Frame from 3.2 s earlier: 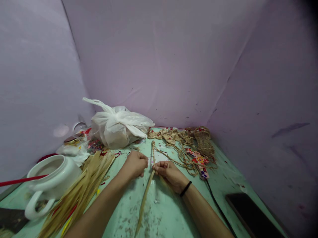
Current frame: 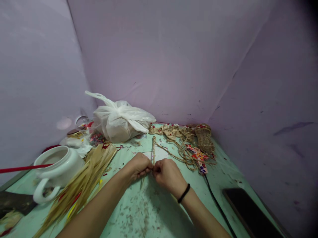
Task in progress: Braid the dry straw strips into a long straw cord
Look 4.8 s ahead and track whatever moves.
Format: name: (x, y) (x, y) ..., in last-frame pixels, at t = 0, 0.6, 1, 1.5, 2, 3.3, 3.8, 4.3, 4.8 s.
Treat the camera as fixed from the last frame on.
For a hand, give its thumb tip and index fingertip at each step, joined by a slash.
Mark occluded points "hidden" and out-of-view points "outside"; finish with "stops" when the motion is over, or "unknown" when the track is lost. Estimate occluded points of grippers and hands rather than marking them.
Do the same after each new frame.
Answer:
braided straw cord: (153, 159) (153, 159) (152, 155) (153, 160) (153, 161) (152, 159) (152, 164) (152, 166) (152, 163)
left hand: (153, 169)/(151, 169) (151, 170)/(150, 173) (156, 174)/(155, 171) (152, 165)/(154, 168) (152, 171)/(151, 171) (149, 172)/(150, 175) (101, 170)/(101, 177) (134, 121)/(135, 124) outside
right hand: (157, 174)/(153, 177) (154, 168)/(157, 172) (156, 169)/(156, 170) (156, 171)/(155, 170) (158, 172)/(159, 174) (153, 168)/(156, 172) (151, 169)/(155, 173) stops

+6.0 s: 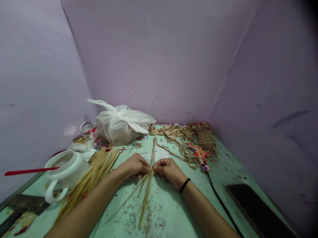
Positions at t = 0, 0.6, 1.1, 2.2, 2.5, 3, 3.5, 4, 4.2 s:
thin dry straw strip: (127, 200) (138, 182) (153, 186) (164, 205) (161, 205) (162, 210) (163, 202) (165, 207) (165, 208)
left hand: (151, 171)/(151, 174) (150, 169)/(150, 172) (153, 170)/(152, 172) (152, 169)/(151, 170) (153, 170)/(150, 171) (152, 169)/(150, 171) (152, 168)/(148, 170) (149, 171)/(149, 174) (149, 175)/(147, 180)
right hand: (153, 168)/(155, 170) (153, 168)/(154, 172) (154, 169)/(154, 171) (153, 171)/(156, 170) (155, 172)/(157, 172) (156, 173)/(152, 176) (155, 167)/(153, 166) (153, 171)/(154, 174) (153, 171)/(153, 173)

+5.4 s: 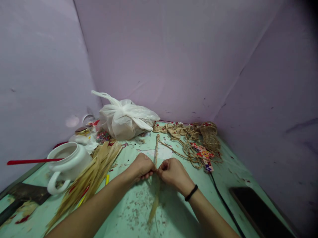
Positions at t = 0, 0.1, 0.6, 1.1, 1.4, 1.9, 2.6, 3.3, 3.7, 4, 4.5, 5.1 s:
thin dry straw strip: hidden hidden (141, 208) (145, 209) (146, 208) (145, 205) (145, 206) (145, 206) (145, 206) (146, 205) (146, 196) (142, 200)
wide dry straw strip: hidden hidden hidden hidden hidden (99, 169) (103, 164) (128, 185) (129, 188) (132, 194) (142, 207) (159, 210)
left hand: (155, 170)/(153, 173) (155, 169)/(153, 173) (154, 168)/(153, 170) (152, 171)/(153, 174) (145, 170)/(145, 173) (110, 143)/(109, 144) (125, 136)/(123, 139) (148, 171)/(148, 173) (151, 172)/(150, 174) (153, 170)/(152, 173) (159, 170)/(157, 170) (155, 170)/(153, 171)
right hand: (160, 172)/(160, 176) (158, 174)/(157, 179) (157, 165)/(157, 166) (157, 170)/(159, 173) (156, 169)/(159, 173) (153, 169)/(157, 174) (155, 170)/(157, 173) (154, 169)/(155, 172) (155, 171)/(155, 173) (156, 170)/(157, 171) (158, 168)/(160, 170) (158, 171)/(159, 173)

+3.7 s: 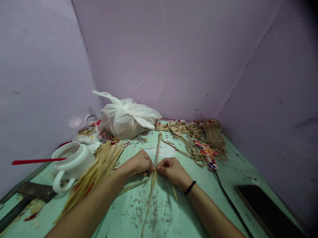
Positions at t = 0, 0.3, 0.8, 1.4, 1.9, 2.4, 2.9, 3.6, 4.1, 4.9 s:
thin dry straw strip: (149, 204) (149, 203) (149, 194) (145, 198) (147, 202) (147, 204) (148, 205) hidden hidden hidden
wide dry straw strip: (132, 186) (135, 192) (145, 205) (163, 208) (167, 217) (174, 207) (176, 208) (179, 206) (180, 204) (186, 210)
left hand: (154, 170)/(153, 172) (156, 169)/(155, 171) (162, 168)/(160, 169) (158, 169)/(156, 170) (157, 169)/(155, 167) (159, 169)/(156, 169) (157, 168)/(154, 168) (156, 169)/(156, 170) (159, 178)/(158, 179) (156, 170)/(155, 173)
right hand: (157, 170)/(158, 171) (159, 169)/(159, 169) (161, 166)/(163, 169) (161, 169)/(162, 171) (163, 173)/(161, 176) (165, 170)/(167, 172) (161, 174)/(159, 178) (156, 167)/(158, 172) (160, 171)/(159, 171) (160, 171)/(160, 171)

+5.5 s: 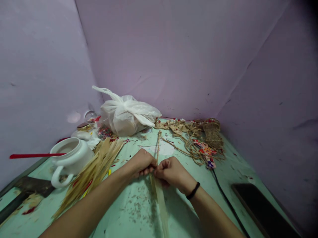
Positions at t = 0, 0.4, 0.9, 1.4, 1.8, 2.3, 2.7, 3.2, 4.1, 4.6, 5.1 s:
wide dry straw strip: (162, 206) (178, 197) (140, 202) (137, 205) (132, 204) (141, 210) (142, 209) (132, 195) (178, 212) (169, 218) (172, 215)
left hand: (155, 165)/(153, 170) (156, 165)/(154, 167) (151, 171)/(151, 176) (155, 168)/(154, 172) (158, 170)/(157, 173) (157, 170)/(154, 173) (155, 169)/(155, 171) (152, 176)/(151, 180) (154, 173)/(153, 175) (155, 172)/(153, 174) (155, 174)/(155, 176)
right hand: (157, 175)/(159, 177) (161, 163)/(161, 163) (158, 168)/(160, 171) (160, 171)/(159, 169) (161, 172)/(160, 168) (161, 177)/(158, 182) (162, 166)/(162, 168) (156, 170)/(159, 172) (160, 174)/(159, 173) (158, 182)/(158, 187) (155, 171)/(159, 176)

